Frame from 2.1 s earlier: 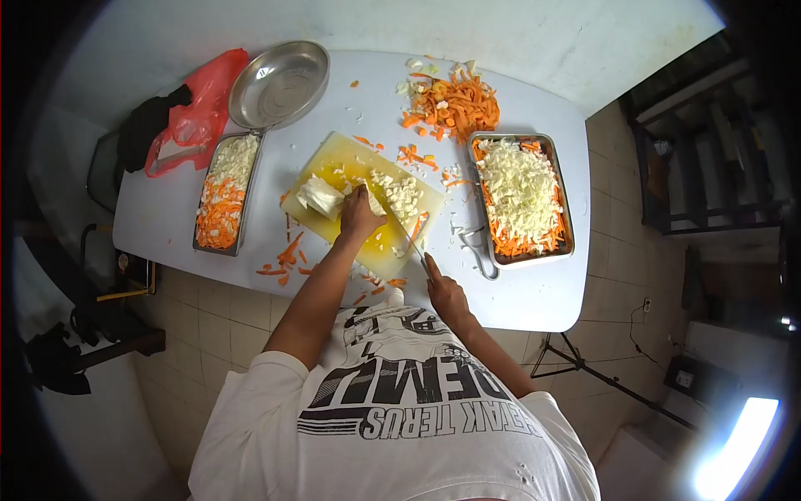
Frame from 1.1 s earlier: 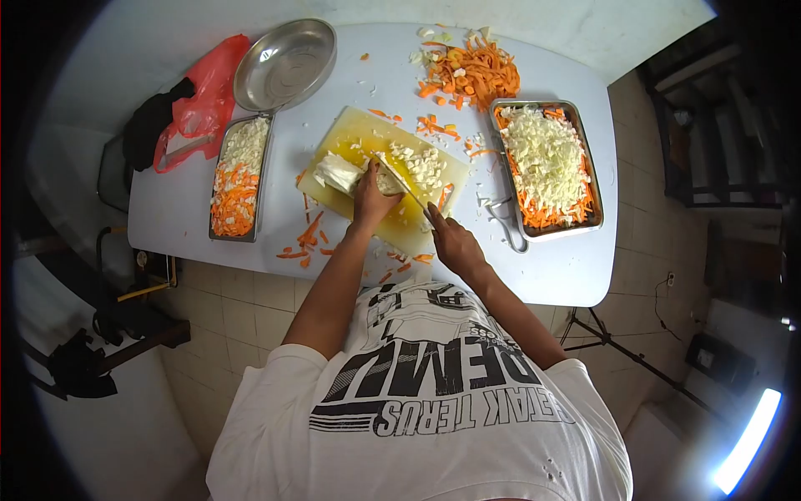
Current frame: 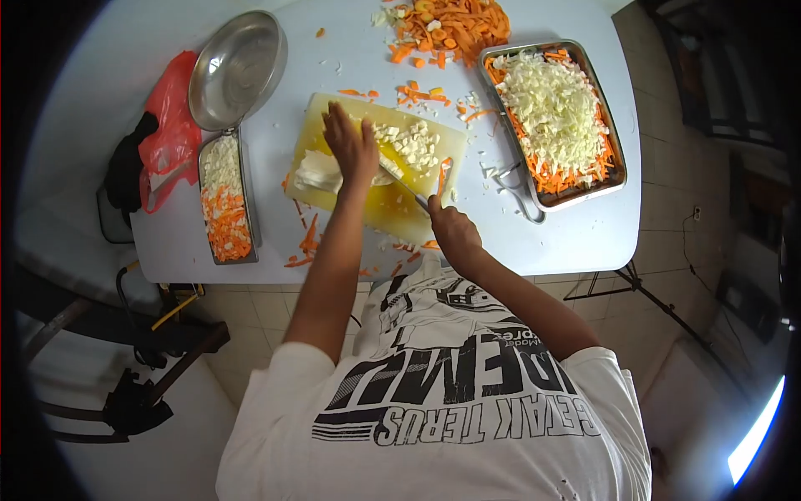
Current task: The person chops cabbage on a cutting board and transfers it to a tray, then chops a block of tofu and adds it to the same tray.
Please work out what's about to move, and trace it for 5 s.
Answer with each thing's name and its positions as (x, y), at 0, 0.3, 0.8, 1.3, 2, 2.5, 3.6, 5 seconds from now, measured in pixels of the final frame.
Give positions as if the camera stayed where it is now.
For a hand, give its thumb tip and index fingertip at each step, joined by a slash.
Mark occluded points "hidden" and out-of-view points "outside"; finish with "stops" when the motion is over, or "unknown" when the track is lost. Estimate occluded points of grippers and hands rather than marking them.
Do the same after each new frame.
kitchen knife: (405, 185) (408, 186) (405, 178) (395, 172) (410, 184) (406, 201) (393, 176) (409, 197)
left hand: (367, 122)/(334, 104) (373, 117)/(347, 99) (374, 146)/(333, 128) (395, 181)/(359, 155) (393, 181)/(360, 155) (393, 181)/(373, 155) (338, 194)/(331, 170) (375, 134)/(346, 120)
right hand: (441, 219)/(441, 212) (441, 217)/(441, 210) (442, 213)/(443, 205) (435, 212)/(438, 202) (451, 227)/(455, 214) (431, 241)/(423, 208) (435, 226)/(423, 195) (456, 247)/(434, 209)

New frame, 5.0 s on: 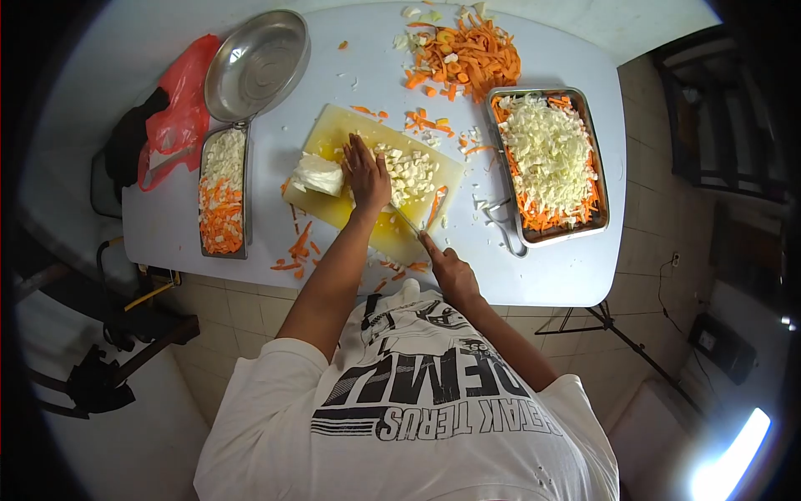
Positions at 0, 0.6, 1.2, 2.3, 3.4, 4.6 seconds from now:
left hand: (381, 155)/(356, 137) (339, 151)/(328, 138) (380, 157)/(356, 137) (379, 162)/(361, 140) (337, 178)/(335, 151) (377, 162)/(356, 142)

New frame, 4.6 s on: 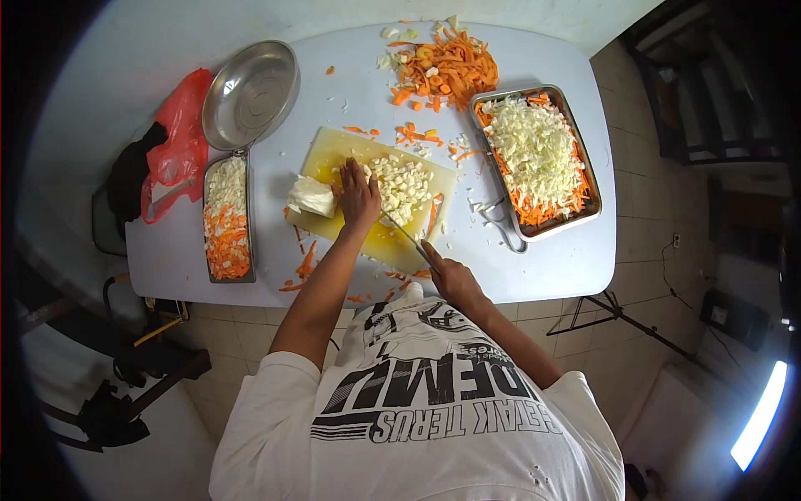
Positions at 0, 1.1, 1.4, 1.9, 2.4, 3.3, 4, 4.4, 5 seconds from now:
kitchen knife: (403, 233) (395, 228) (394, 225) (384, 228) (372, 217) (404, 222) (422, 204) (422, 203) (421, 190)
left hand: (374, 176)/(352, 159) (351, 214)/(341, 204) (359, 206)/(355, 203) (357, 213)/(353, 212) (358, 211)/(355, 208) (379, 164)/(353, 147) (396, 151)/(376, 129) (400, 153)/(381, 130) (352, 162)/(345, 153)
right hand: (432, 270)/(427, 240) (430, 270)/(425, 239) (424, 266)/(419, 234) (423, 271)/(415, 239) (408, 259)/(404, 231) (431, 255)/(422, 227) (451, 244)/(446, 215) (453, 243)/(448, 215) (453, 237)/(449, 205)

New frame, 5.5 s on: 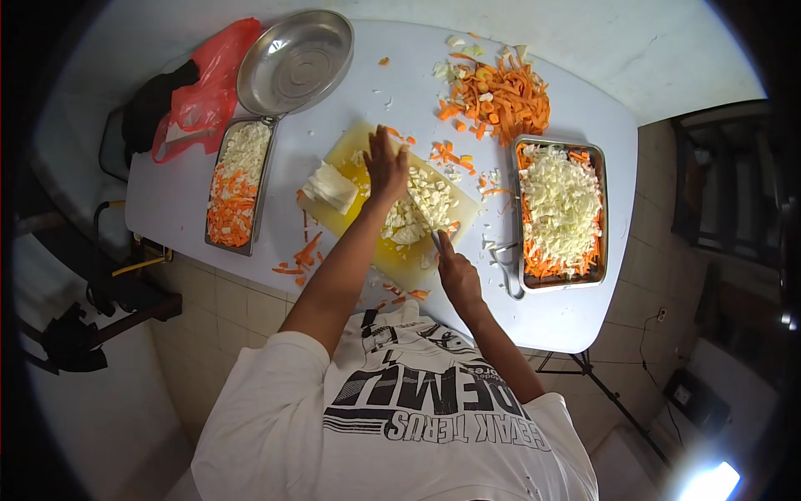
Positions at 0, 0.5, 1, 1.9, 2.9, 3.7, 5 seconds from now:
kitchen knife: (424, 217) (422, 209) (413, 217) (413, 211) (414, 243) (414, 252) (425, 245)
left hand: (403, 148)/(383, 128) (378, 159)/(378, 149) (402, 194)/(402, 209) (407, 192)/(407, 209) (401, 244)/(390, 228) (391, 228)/(387, 223) (397, 181)/(389, 160)
right hand: (443, 260)/(444, 231) (442, 261)/(446, 233) (435, 262)/(439, 233) (434, 263)/(439, 235) (440, 306)/(440, 277) (438, 303)/(438, 273) (455, 281)/(453, 258)

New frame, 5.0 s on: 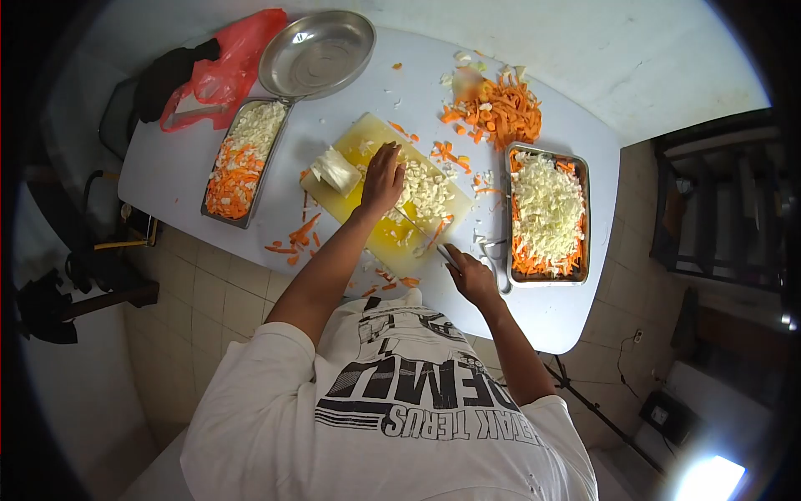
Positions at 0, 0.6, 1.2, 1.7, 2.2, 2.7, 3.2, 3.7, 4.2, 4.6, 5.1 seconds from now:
kitchen knife: (422, 229) (429, 231) (417, 234) (421, 234) (419, 230) (433, 213) (429, 212) (428, 208) (431, 215) (455, 206) (443, 217)
right hand: (448, 266)/(448, 244) (450, 260)/(451, 245) (441, 268)/(443, 253) (446, 264)/(449, 250) (446, 260)/(448, 246) (458, 247)/(461, 229) (454, 242)/(456, 227) (455, 236)/(458, 223) (454, 250)/(460, 238) (470, 238)/(478, 229) (461, 249)/(470, 243)

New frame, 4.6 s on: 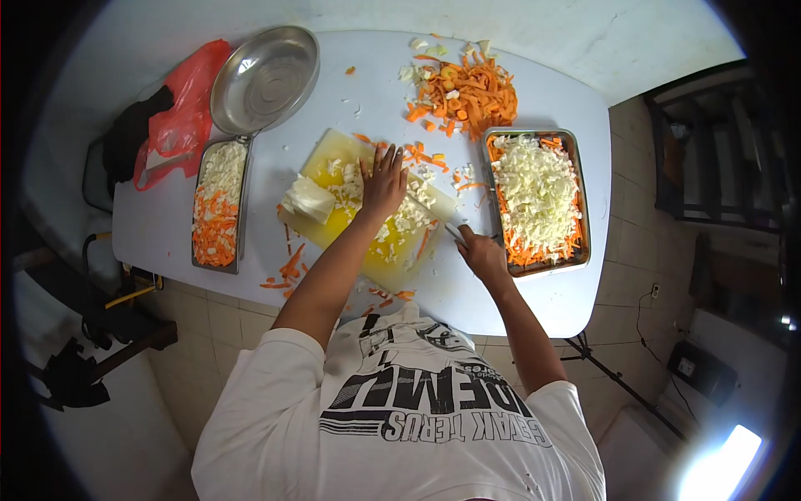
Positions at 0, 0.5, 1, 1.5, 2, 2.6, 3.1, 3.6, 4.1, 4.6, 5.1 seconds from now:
kitchen knife: (436, 213) (426, 227) (421, 227) (433, 210) (424, 215) (421, 220) (422, 234) (415, 234) (424, 240) (437, 223) (441, 216)
left hand: (404, 172)/(398, 149) (399, 182)/(390, 156) (395, 185)/(390, 160) (402, 170)/(391, 146) (398, 172)/(391, 148) (394, 178)/(386, 155) (391, 186)/(380, 163) (381, 201)/(371, 180) (395, 199)/(380, 175) (409, 189)/(398, 165) (409, 188)/(398, 164)
right hand: (458, 244)/(464, 232) (449, 257)/(458, 249) (445, 260)/(454, 253) (452, 245)/(461, 238) (448, 246)/(459, 238) (444, 253)/(454, 245) (446, 265)/(456, 257) (441, 269)/(449, 261) (447, 272)/(456, 265) (455, 251)/(463, 242) (461, 244)/(469, 236)

